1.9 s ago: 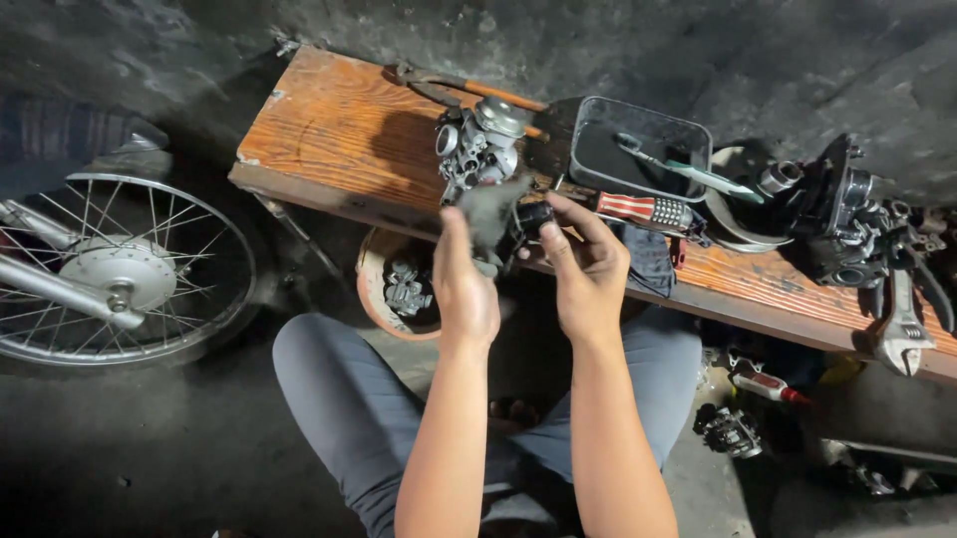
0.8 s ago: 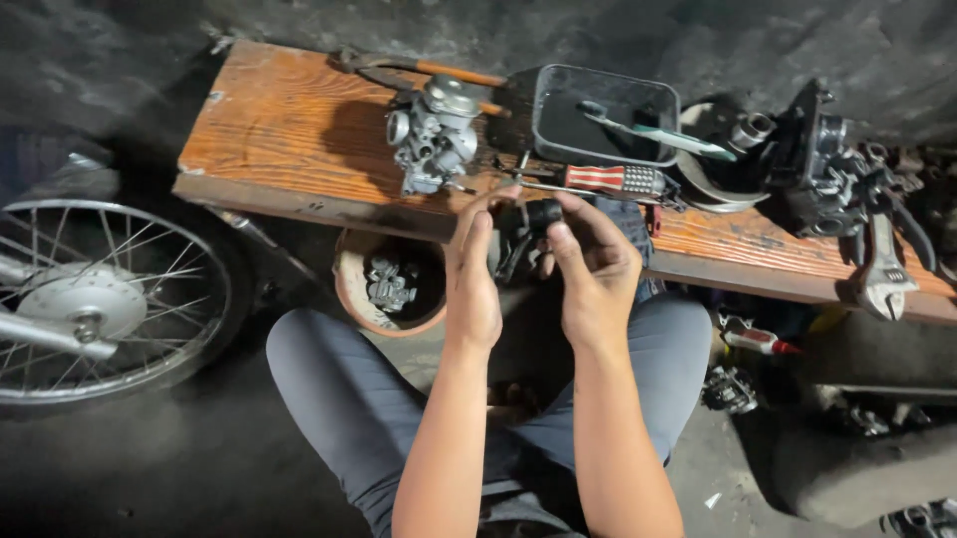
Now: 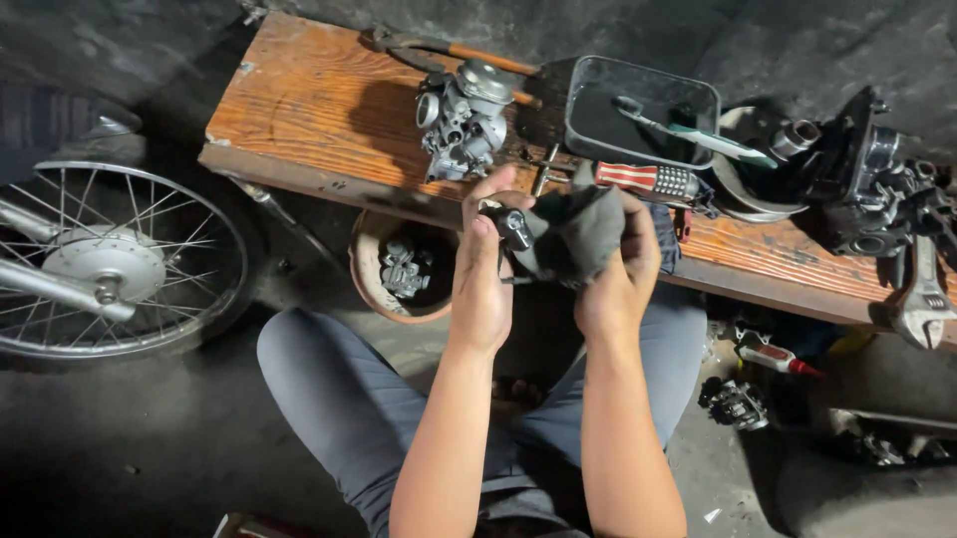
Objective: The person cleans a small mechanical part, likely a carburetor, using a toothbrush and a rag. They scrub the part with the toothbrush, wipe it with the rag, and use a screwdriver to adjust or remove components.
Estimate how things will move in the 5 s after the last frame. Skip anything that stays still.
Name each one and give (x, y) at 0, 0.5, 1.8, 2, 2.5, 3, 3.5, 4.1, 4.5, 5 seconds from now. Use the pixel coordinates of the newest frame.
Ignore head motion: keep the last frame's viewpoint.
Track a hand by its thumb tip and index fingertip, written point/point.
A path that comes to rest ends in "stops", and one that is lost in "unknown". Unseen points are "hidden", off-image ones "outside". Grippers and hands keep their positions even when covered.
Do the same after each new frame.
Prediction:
grey rag: (580, 235) (564, 248) (606, 216) (619, 231) (590, 228) (638, 208) (624, 217) (615, 221) (618, 225) (671, 218)
small black choke valve with wire: (510, 227) (532, 221) (557, 220) (573, 216) (566, 220) (598, 213) (622, 195) (601, 193) (610, 197) (634, 199)
left hand: (476, 218)/(508, 168) (526, 230)/(548, 211) (555, 236)/(554, 187) (578, 235)/(571, 177) (552, 213)/(579, 195) (585, 229)/(592, 226) (629, 218)/(617, 227) (596, 208)/(595, 226) (606, 217)/(603, 227) (604, 190)/(615, 210)
right hand: (610, 211)/(596, 195) (538, 230)/(545, 200) (628, 199)/(609, 181) (644, 216)/(634, 180) (596, 229)/(585, 185) (674, 165)/(650, 150) (632, 222)/(621, 176) (614, 210)/(608, 164) (630, 195)/(629, 161) (695, 198)/(720, 188)

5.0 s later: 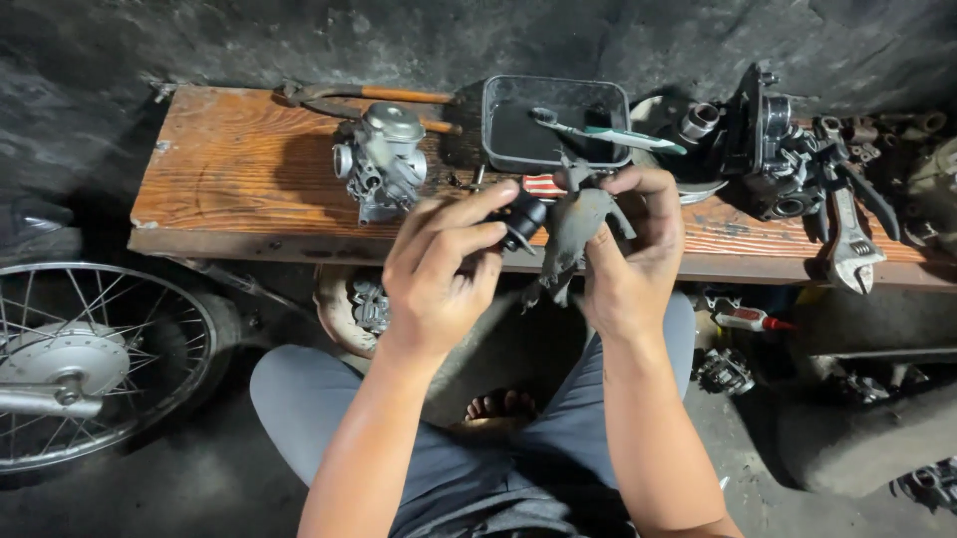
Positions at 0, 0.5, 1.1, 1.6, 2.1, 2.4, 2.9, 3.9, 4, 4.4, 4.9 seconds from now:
grey rag: (576, 227) (536, 242) (576, 238) (542, 234) (539, 250) (555, 239) (535, 246) (523, 237) (532, 250) (444, 268) (370, 267)
small black choke valve with wire: (522, 220) (502, 238) (517, 223) (504, 241) (491, 255) (504, 246) (476, 253) (479, 231) (497, 233) (472, 237) (438, 249)
left hand: (495, 215)/(506, 233) (511, 264)/(490, 238) (531, 234)/(510, 195) (523, 258)/(501, 227) (515, 248)/(508, 227) (528, 250)/(517, 230) (503, 248)/(489, 219) (486, 243)/(481, 212) (505, 248)/(492, 216) (483, 256)/(448, 200) (387, 243)/(397, 208)
right hand: (590, 206)/(615, 192) (539, 229)/(545, 200) (587, 217)/(584, 197) (541, 212)/(536, 191) (526, 250)/(524, 225) (540, 237)/(536, 213) (521, 250)/(519, 218) (531, 226)/(560, 231) (513, 239)/(533, 233) (497, 236)/(490, 212) (453, 260)/(456, 237)

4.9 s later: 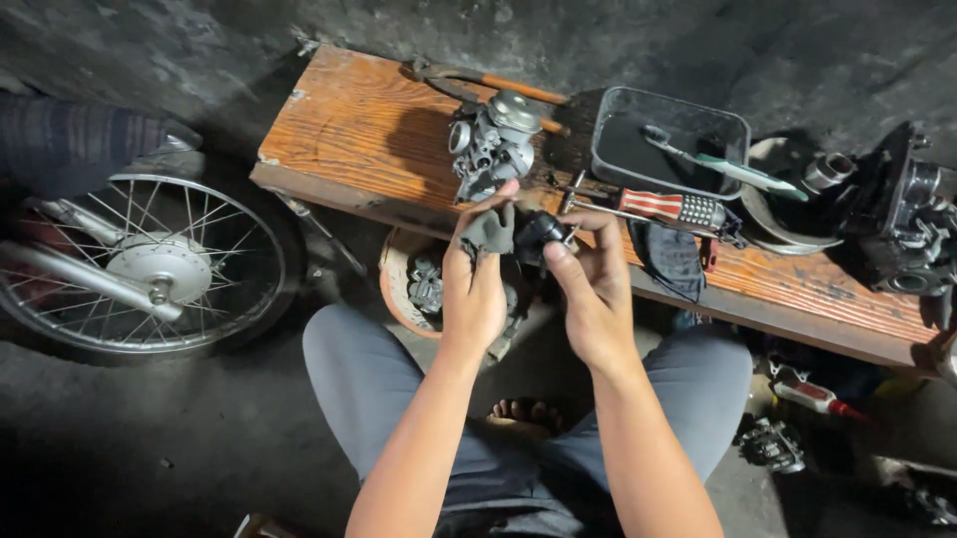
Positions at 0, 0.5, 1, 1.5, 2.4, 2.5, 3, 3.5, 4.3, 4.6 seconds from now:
grey rag: (487, 233) (379, 164) (422, 114) (410, 139) stops
small black choke valve with wire: (541, 233) (603, 215) (610, 211) (598, 209) (529, 202) (525, 200) (521, 197) (519, 174) (521, 210) (526, 219)
silver carburetor: (493, 143) (493, 143) (493, 143) (499, 148) (499, 168) (502, 169) (507, 170) (506, 155) (506, 185) (510, 192)
left hand: (499, 215)/(514, 184) (363, 146)/(350, 118) (438, 117)/(434, 99) (556, 184)/(489, 110) (508, 204)/(488, 129) (507, 208)/(493, 132) (491, 216)/(503, 124) (509, 200)/(504, 120) (526, 236)/(506, 140) (530, 255)/(508, 148)
right hand: (555, 247)/(562, 225) (620, 210)/(630, 203) (592, 210)/(589, 194) (619, 217)/(583, 167) (522, 216)/(541, 190) (522, 216)/(539, 190) (520, 210)/(543, 188) (514, 187)/(537, 169) (514, 225)/(535, 203) (518, 235)/(539, 213)

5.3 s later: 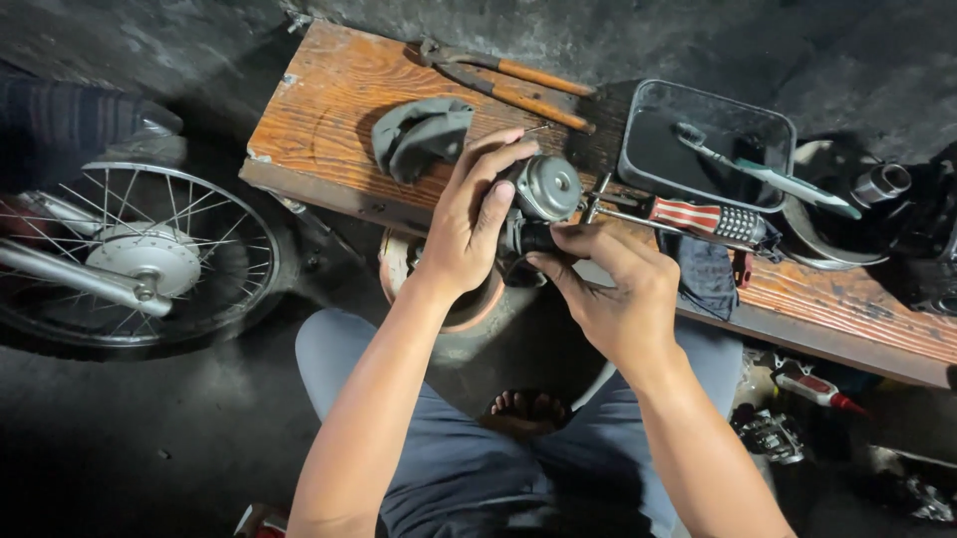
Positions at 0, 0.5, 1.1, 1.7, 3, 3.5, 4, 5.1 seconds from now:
small black choke valve with wire: (538, 238) (534, 240) (532, 241) (533, 247) (529, 213) (526, 215) (515, 207) (530, 215)
silver carburetor: (532, 200) (529, 200) (529, 203) (530, 205) (537, 168) stops
left hand: (505, 185)/(537, 147) (501, 185)/(531, 150) (501, 187)/(528, 152) (502, 195)/(525, 154) (497, 154)/(533, 118) (492, 152)/(524, 114) (493, 157)/(518, 116) (498, 160)/(525, 119)
right hand: (538, 248)/(554, 229) (530, 250)/(547, 241) (526, 256)/(550, 247) (528, 260)/(546, 245) (592, 202)/(602, 202) (584, 182)/(581, 176) (530, 197)/(524, 187) (661, 195)/(659, 184)

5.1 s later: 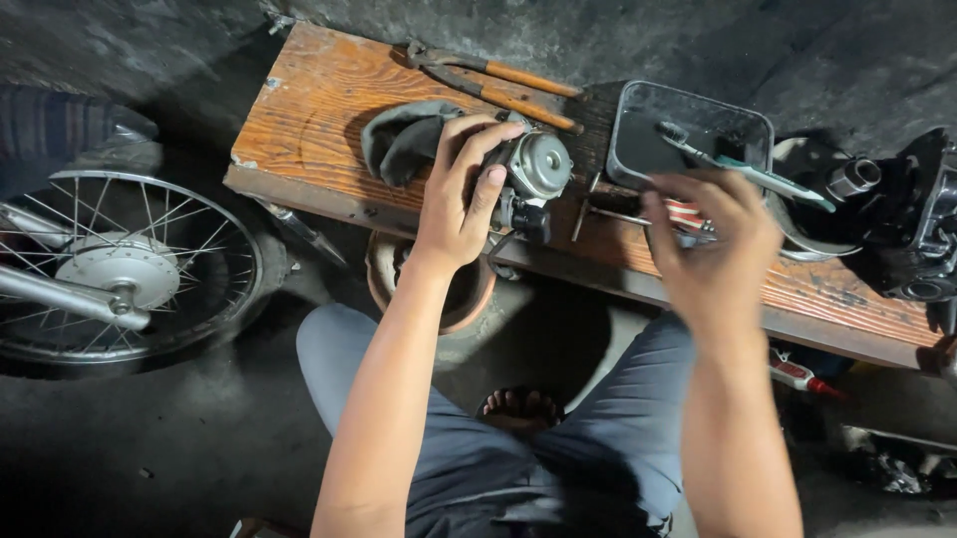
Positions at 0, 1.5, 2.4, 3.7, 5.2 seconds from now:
small black choke valve with wire: (529, 220) (530, 234) (540, 242) (533, 249) (537, 257)
silver carburetor: (528, 175) (528, 186) (536, 190) (530, 196) (533, 202)
screwdriver with stars-and-stripes handle: (682, 214) (635, 257) (645, 243) (644, 250) (642, 265)
left hand: (497, 167)/(522, 125) (519, 219)/(524, 142) (539, 224)/(536, 148) (521, 213)/(531, 156) (519, 221)/(534, 160)
right hand: (653, 198)/(652, 187) (631, 274)/(630, 242) (636, 259)/(656, 234) (721, 249)/(693, 233) (734, 274)/(684, 266)

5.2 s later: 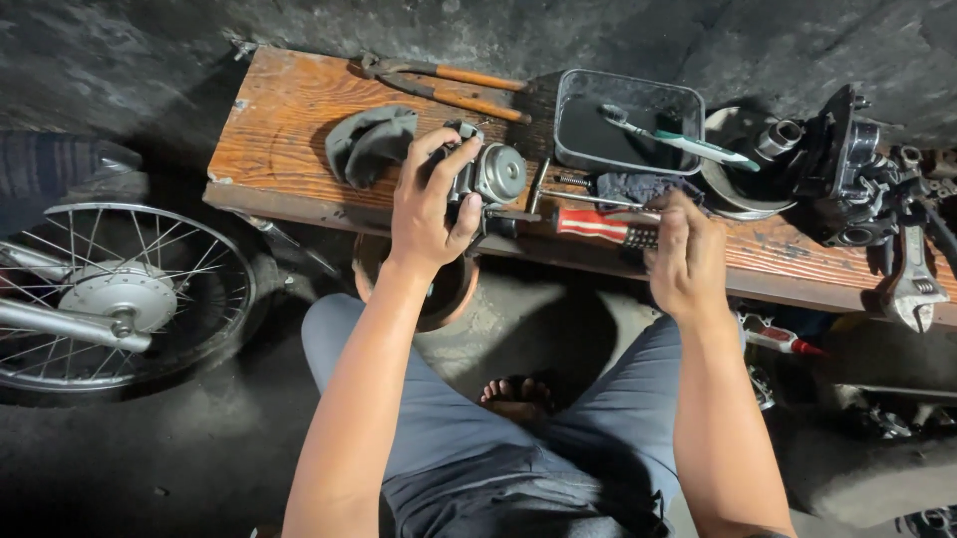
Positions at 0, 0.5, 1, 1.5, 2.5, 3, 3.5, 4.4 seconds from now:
right hand: (675, 220)/(637, 223) (664, 240)/(652, 199) (679, 217)/(664, 183) (678, 207)/(633, 223) (670, 212)/(644, 186) (667, 223)/(644, 180) (664, 227)/(639, 186) (656, 215)/(629, 185)

